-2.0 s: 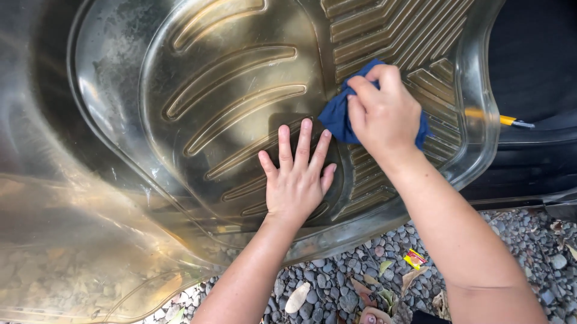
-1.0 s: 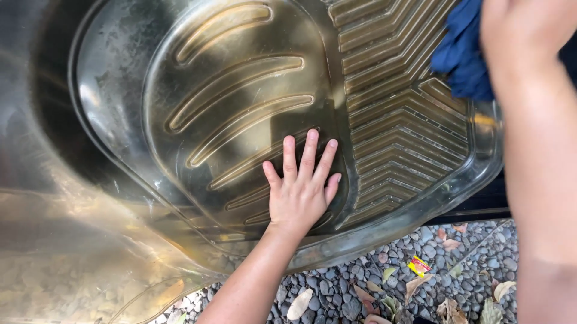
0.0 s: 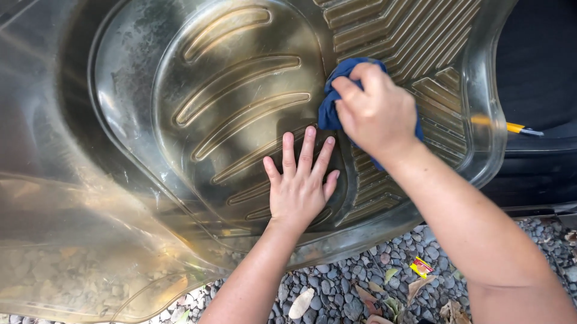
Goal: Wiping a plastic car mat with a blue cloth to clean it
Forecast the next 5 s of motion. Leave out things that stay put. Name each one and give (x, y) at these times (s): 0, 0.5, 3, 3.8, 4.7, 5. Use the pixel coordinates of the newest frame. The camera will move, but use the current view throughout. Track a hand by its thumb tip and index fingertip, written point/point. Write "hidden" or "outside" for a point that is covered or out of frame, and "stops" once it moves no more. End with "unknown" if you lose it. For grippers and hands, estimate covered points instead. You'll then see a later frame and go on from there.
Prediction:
blue cloth: (361, 101) (360, 103) hidden (302, 111) (233, 144) (303, 151)
left hand: (337, 171)/(331, 138) (337, 171)/(331, 137) (339, 172)/(333, 142) (318, 148)/(332, 108) (280, 212)/(290, 156) (330, 185)/(347, 157)

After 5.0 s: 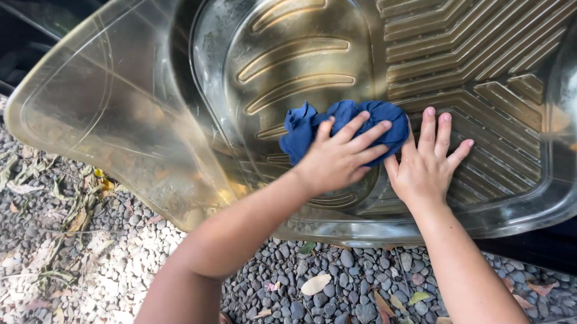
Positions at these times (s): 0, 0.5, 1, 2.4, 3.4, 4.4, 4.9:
blue cloth: (343, 131) (311, 110) (319, 68) (319, 224) (275, 77) (313, 226) (299, 136)
left hand: (361, 168)/(382, 145) (350, 126)/(361, 111) (341, 83)/(353, 65) (301, 250)/(318, 242) (348, 37)/(358, 22) (320, 237)/(337, 228) (337, 136)/(340, 131)
right hand: (389, 156)/(405, 136) (386, 151)/(407, 119) stops

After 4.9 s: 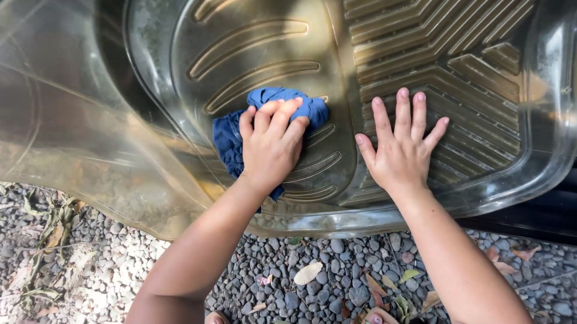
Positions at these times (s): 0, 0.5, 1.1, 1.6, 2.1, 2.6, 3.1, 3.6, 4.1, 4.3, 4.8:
blue cloth: (261, 131) (247, 142) (253, 127) (380, 84) (366, 114) (357, 118) (392, 125) (465, 153) (461, 156) (450, 160) (456, 163)
left hand: (303, 126)/(305, 121) (272, 105)/(282, 97) (261, 50)/(259, 47) (379, 58)/(378, 41) (330, 139)/(319, 103) (335, 140)/(317, 101) (339, 140)/(333, 98) stops
right hand: (358, 135)/(376, 99) (359, 135)/(375, 99) (356, 137)/(376, 98) (357, 139)/(376, 114) (362, 141)/(386, 105) (358, 146)/(353, 122) (356, 165)/(371, 142) (460, 124)/(469, 95) (386, 139)/(385, 131) (372, 149)/(372, 134) (391, 140)/(392, 134)

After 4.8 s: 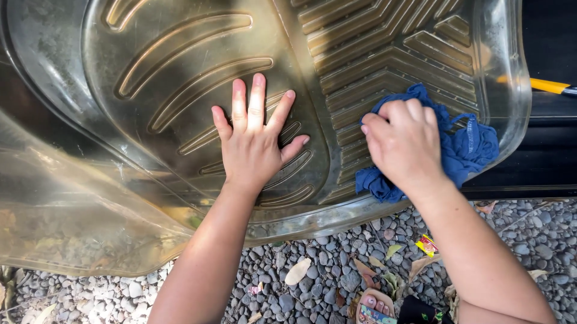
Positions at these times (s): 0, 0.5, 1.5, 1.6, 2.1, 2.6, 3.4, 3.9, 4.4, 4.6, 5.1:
blue cloth: (428, 144) (430, 147) (441, 136) (436, 141) (446, 156) (439, 181) (435, 175) (456, 104) (325, 146) (296, 155) (301, 175)
left hand: (308, 137)/(290, 94) (309, 137)/(289, 94) (325, 168)/(313, 126) stops
right hand: (362, 129)/(362, 122) (379, 120)/(379, 116) (378, 98)/(377, 90) (369, 107)/(367, 99) (412, 111)/(415, 105) (448, 138)/(453, 138) (393, 129)/(396, 121) (539, 26)/(528, 3) unknown

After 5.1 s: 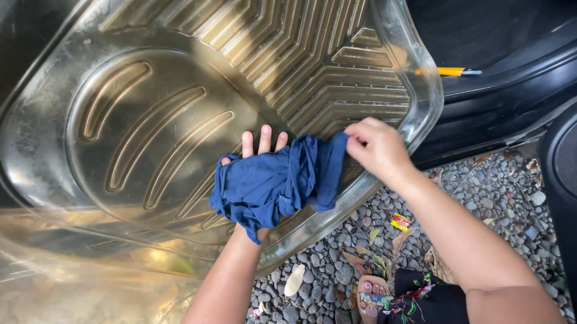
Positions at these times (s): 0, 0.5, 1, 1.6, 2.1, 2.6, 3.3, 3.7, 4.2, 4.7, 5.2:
blue cloth: (278, 180) (282, 181) (282, 181) (334, 209) (327, 214) (327, 216) (265, 164) (273, 165) (270, 169) (294, 165) (293, 164)
left hand: (298, 163)/(286, 133) (295, 160)/(286, 129) (293, 159)/(287, 125) (302, 167)/(286, 132) (303, 167)/(286, 133) (301, 171)/(286, 139) (246, 195)/(240, 181) (270, 186)/(246, 164) (268, 184)/(247, 163) (271, 186)/(256, 166) (268, 185)/(258, 166)
right hand: (348, 141)/(345, 134) (352, 145)/(350, 138) (342, 143)/(340, 137) (359, 137)/(357, 133) (342, 136)/(339, 137) (331, 142)/(329, 144) (330, 140)/(331, 142) (324, 150)/(322, 152) (312, 174)/(310, 175) (362, 153)/(361, 152) (353, 151)/(351, 146)

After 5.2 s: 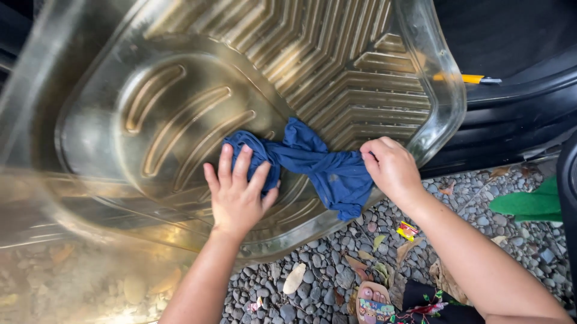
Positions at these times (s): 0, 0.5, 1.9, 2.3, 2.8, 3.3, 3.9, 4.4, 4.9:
blue cloth: (302, 164) (308, 159) (207, 112) (298, 4) (287, 2) (392, 52) (260, 67) (227, 58) (297, 34)
left hand: (276, 182)/(267, 163) (276, 181)/(269, 160) (279, 189)/(259, 162) (285, 189)/(265, 149) stops
right hand: (362, 155)/(361, 151) (355, 150)/(354, 131) (221, 132)/(196, 133) (280, 39)/outside (294, 12)/outside (395, 56)/(406, 6) (271, 80)/(245, 55) (255, 76)/(209, 51) (315, 40)/outside

